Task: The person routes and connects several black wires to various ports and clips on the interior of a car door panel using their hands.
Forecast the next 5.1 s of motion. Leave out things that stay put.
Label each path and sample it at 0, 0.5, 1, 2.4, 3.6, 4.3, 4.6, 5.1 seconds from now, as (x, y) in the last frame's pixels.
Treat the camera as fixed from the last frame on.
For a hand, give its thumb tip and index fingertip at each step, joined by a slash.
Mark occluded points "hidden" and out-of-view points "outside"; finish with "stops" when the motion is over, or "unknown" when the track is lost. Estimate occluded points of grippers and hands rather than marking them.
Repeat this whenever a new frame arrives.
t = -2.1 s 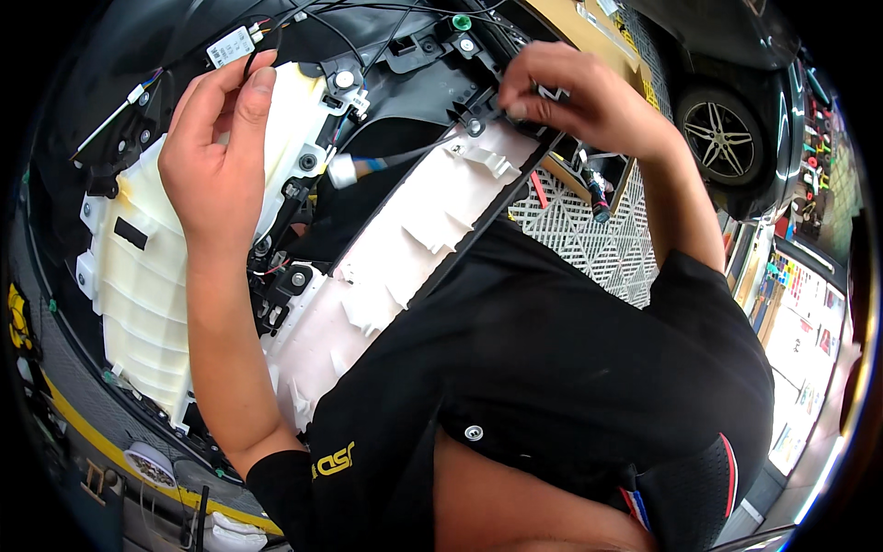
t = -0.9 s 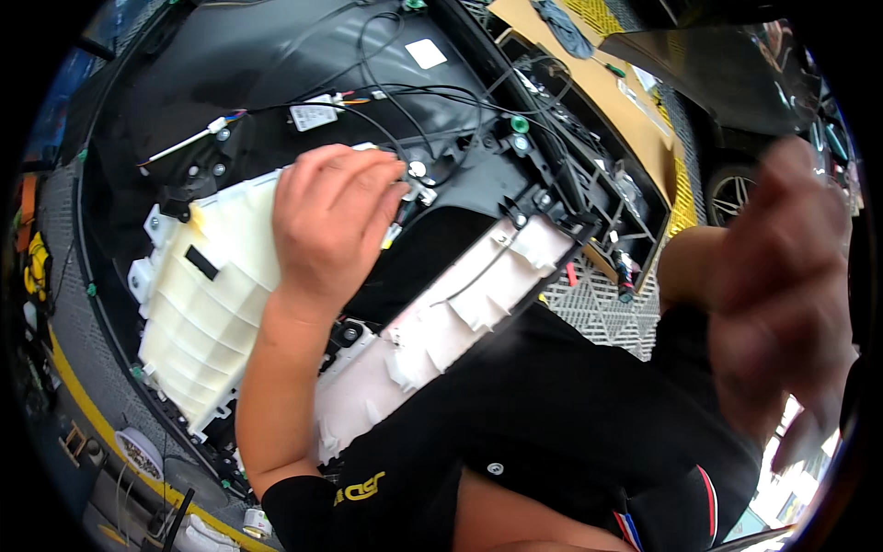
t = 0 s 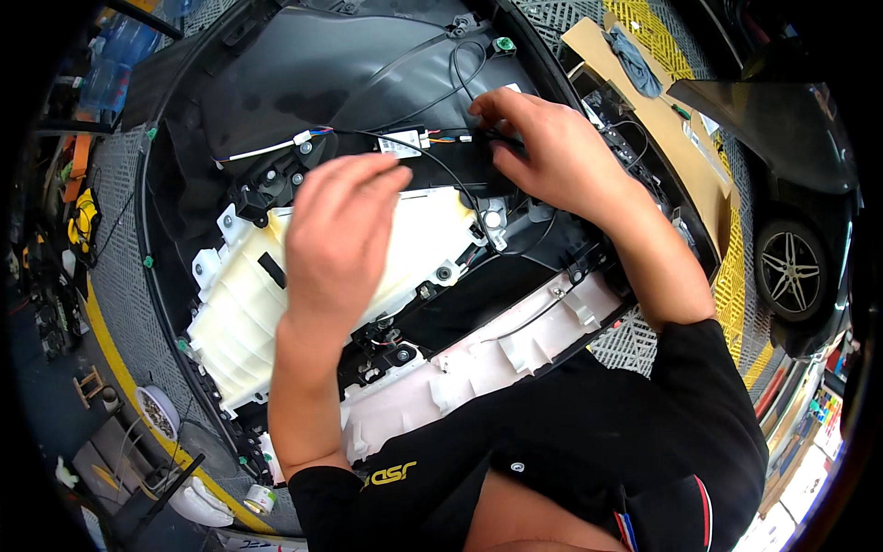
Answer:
black wire bundle: (455, 128) (469, 134) (487, 139) (501, 131) (558, 154) (557, 150) (557, 151) (544, 165)
left hand: (388, 196)/(400, 170) (388, 146)/(399, 109) (449, 140)/(467, 120) (460, 130)/(474, 113) (480, 142)/(504, 123) (478, 148)/(504, 128) (478, 152)/(504, 131) (485, 160)/(516, 139)
right hand: (500, 148)/(484, 113) (518, 140)/(469, 70) (520, 107)/(525, 61) (543, 142)/(534, 123) (623, 228)/(622, 200) (616, 185)/(608, 161) (615, 150)/(600, 127) (555, 83)/(542, 62)

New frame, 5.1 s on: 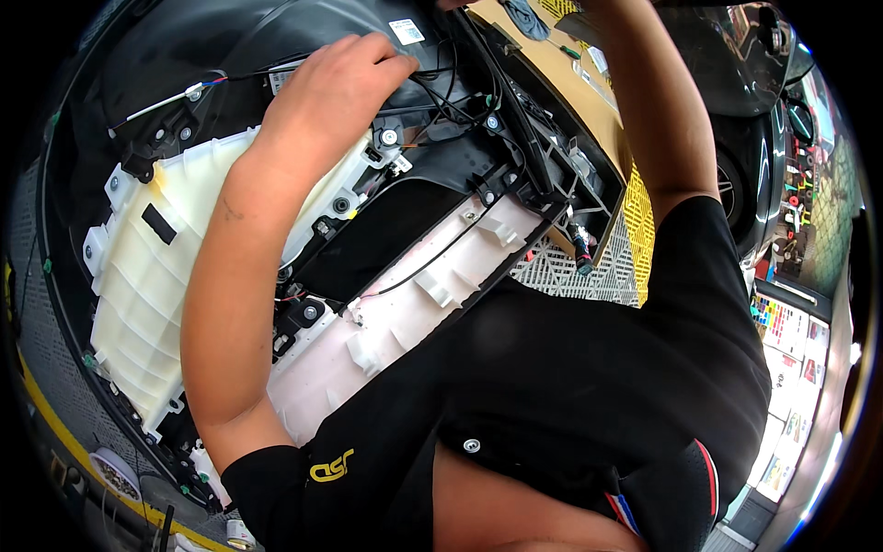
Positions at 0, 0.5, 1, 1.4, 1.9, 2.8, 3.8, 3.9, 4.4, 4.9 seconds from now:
black wire bundle: (435, 80) (433, 68) (419, 57) (397, 51) (398, 57) (416, 74) (385, 69) (376, 73) hidden hidden
left hand: (373, 83)/(404, 59) (378, 68)/(408, 47) (376, 66)/(405, 38) (379, 54)/(389, 14) (350, 72)/(383, 31) (348, 68)/(391, 35) (360, 74)/(375, 50) (352, 77)/(371, 53) (335, 80)/(341, 69) (332, 86)/(344, 71)
right hand: (443, 3)/outside (365, 36)/(344, 31) (400, 23)/(362, 27) (381, 81)/(362, 53) (390, 72)/(382, 61) (475, 108)/(472, 86) (383, 84)/(378, 67) (373, 91)/(366, 77) (365, 110)/(358, 100) (359, 121)/(356, 98)

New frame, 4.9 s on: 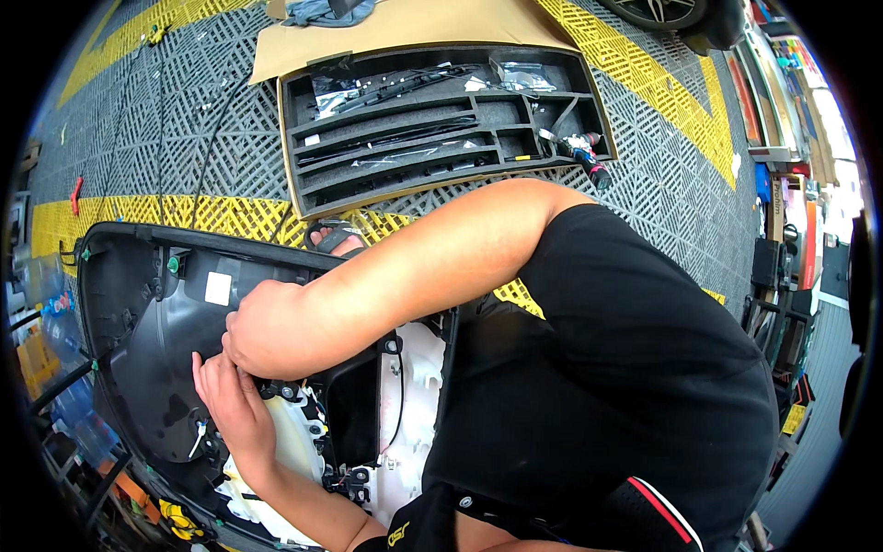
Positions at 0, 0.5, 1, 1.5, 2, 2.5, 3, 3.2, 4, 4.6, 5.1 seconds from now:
black wire bundle: hidden hidden hidden (271, 325) (267, 330) (264, 322) (259, 318) (258, 317) (261, 321) (265, 319) (250, 265)
left hand: (237, 370)/(232, 346) (232, 370)/(227, 345) (242, 364)/(229, 331) (249, 353)/(235, 322) (252, 352)/(251, 330) (250, 345)/(236, 330) (246, 345)/(208, 323) (246, 348)/(219, 322) (245, 350)/(236, 335) (250, 350)/(243, 340) (264, 294)/(264, 284)
right hand: (273, 361)/(257, 343) (266, 368)/(250, 353) (258, 343)/(259, 329) (218, 306)/(201, 311) (219, 361)/(195, 358) (227, 317)/(223, 278) (230, 317)/(220, 306) (228, 319)/(213, 299) (256, 371)/(201, 335) (234, 315)/(225, 250) (218, 267)/(201, 258)

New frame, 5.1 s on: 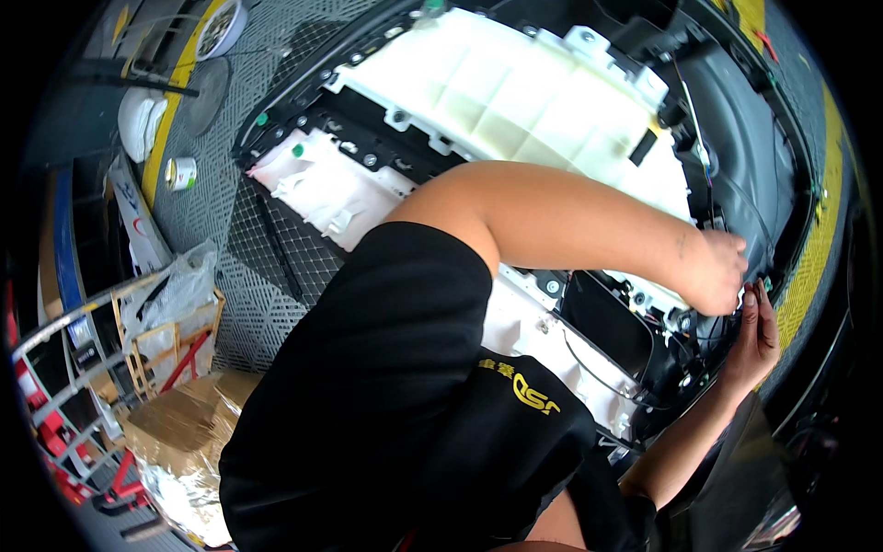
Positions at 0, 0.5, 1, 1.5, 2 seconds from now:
black wire bundle: (731, 315) (720, 286) (706, 255) (698, 266) (689, 276)
left hand: (710, 296)/(709, 291) (702, 297)/(699, 287) (704, 262)/(723, 253) (704, 261)/(716, 262) (700, 258)/(707, 250)
right hand: (750, 299)/(759, 282) (717, 312)/(725, 291) (690, 276)/(694, 270) (690, 275)/(697, 284) (666, 417)/(674, 410)

